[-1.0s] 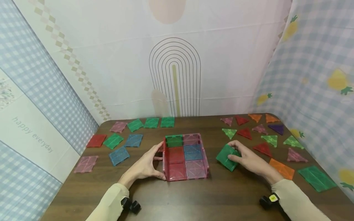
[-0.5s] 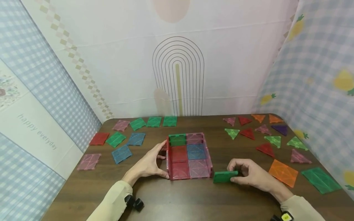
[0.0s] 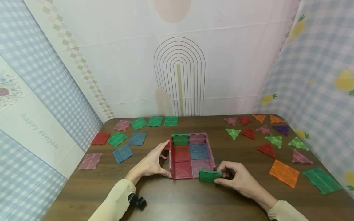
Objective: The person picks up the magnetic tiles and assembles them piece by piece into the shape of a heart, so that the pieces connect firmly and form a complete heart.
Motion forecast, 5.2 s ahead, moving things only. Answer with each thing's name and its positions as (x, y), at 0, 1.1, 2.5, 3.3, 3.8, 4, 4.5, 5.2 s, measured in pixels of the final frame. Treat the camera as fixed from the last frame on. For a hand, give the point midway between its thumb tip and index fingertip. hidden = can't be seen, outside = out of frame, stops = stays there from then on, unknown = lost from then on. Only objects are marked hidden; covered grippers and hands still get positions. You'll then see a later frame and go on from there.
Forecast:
orange square magnetic tile: (284, 173) (284, 173) (262, 174) (202, 187) (191, 182) (187, 176) (186, 173) (186, 174)
right hand: (218, 178) (257, 157) (261, 168) (208, 188) (200, 180) (196, 179) (196, 180) (280, 153)

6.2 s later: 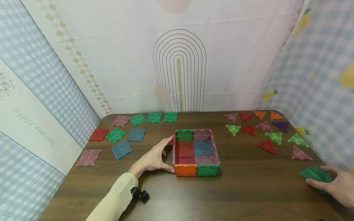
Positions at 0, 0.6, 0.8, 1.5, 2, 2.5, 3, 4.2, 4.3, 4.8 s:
green square magnetic tile: (316, 177) (280, 154) (256, 146) (207, 134) (204, 136) stops
blue square magnetic tile: (136, 134) (136, 134) (136, 134) (136, 134) (136, 134) (136, 134) (137, 134) (164, 133) (171, 133) (182, 136)
left hand: (176, 152) (176, 153) (177, 152) (176, 152) (176, 152) (171, 144) (140, 131) (164, 133) (170, 133) (182, 136)
right hand: (316, 172) (275, 151) (252, 144) (205, 132) (204, 134) (215, 137) stops

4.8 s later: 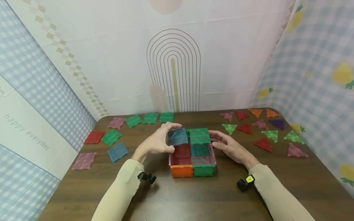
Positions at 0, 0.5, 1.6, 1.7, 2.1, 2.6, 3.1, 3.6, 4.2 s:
green square magnetic tile: (166, 117) (166, 117) (166, 117) (167, 117) (166, 122) (163, 136) (161, 140) (158, 141) (178, 153)
left hand: (178, 137) (181, 137) (168, 124) (168, 124) (168, 131) (164, 145) (162, 140) (158, 139) (177, 151)

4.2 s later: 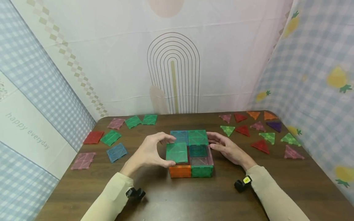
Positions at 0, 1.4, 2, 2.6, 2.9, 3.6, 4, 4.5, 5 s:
blue square magnetic tile: (117, 153) (117, 153) (117, 153) (116, 152) (118, 153) (177, 147) (201, 153) stops
left hand: (176, 151) (172, 150) (129, 144) (118, 151) (120, 152) (175, 148) (200, 153) (201, 156) (180, 134)

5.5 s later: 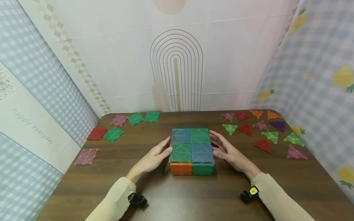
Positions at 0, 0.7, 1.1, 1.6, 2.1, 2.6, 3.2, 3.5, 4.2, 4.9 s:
magnetic tile box: (192, 152) (191, 152) (192, 152) (192, 152) (192, 152) (190, 150) (175, 141) (165, 139) (160, 140) (155, 140)
green square magnetic tile: (203, 169) (203, 169) (203, 169) (203, 169) (203, 169) (201, 167) (185, 157) (174, 154) (169, 155) (164, 155)
orange square magnetic tile: (181, 169) (181, 169) (181, 169) (181, 169) (181, 169) (179, 166) (166, 157) (155, 154) (150, 155) (145, 155)
green square magnetic tile: (200, 136) (200, 136) (200, 136) (200, 136) (200, 136) (199, 134) (184, 127) (174, 125) (169, 125) (165, 126)
blue square magnetic tile: (181, 136) (181, 136) (181, 136) (181, 136) (181, 136) (178, 134) (166, 127) (156, 125) (151, 126) (148, 126)
green square magnetic tile: (181, 152) (181, 152) (181, 152) (181, 152) (181, 152) (176, 149) (163, 141) (154, 139) (149, 140) (145, 140)
blue square magnetic tile: (202, 153) (202, 153) (202, 153) (202, 153) (202, 153) (201, 151) (185, 141) (174, 139) (169, 140) (164, 140)
left hand: (172, 142) (172, 142) (172, 142) (171, 144) (172, 149) (174, 152) (163, 145) (153, 143) unknown
right hand: (213, 140) (213, 141) (213, 144) (213, 146) (213, 152) (209, 151) (193, 145) (182, 143) (179, 145) (241, 137)

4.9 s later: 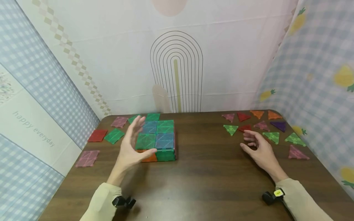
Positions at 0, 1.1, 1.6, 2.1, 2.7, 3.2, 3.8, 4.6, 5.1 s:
light green triangular magnetic tile: (231, 129) (231, 129) (231, 130) (232, 130) (216, 139) (210, 143) (207, 140) stops
red triangular magnetic tile: (246, 128) (246, 128) (246, 128) (246, 128) (246, 128) (243, 131) (235, 145) (225, 142) (219, 141)
left hand: (151, 134) (228, 135) (232, 138) (232, 135) (219, 143) (215, 142) (211, 139) (212, 142) (212, 143)
right hand: (241, 138) (245, 138) (245, 138) (245, 138) (247, 136) (243, 135) (232, 144) (223, 142) (219, 142)

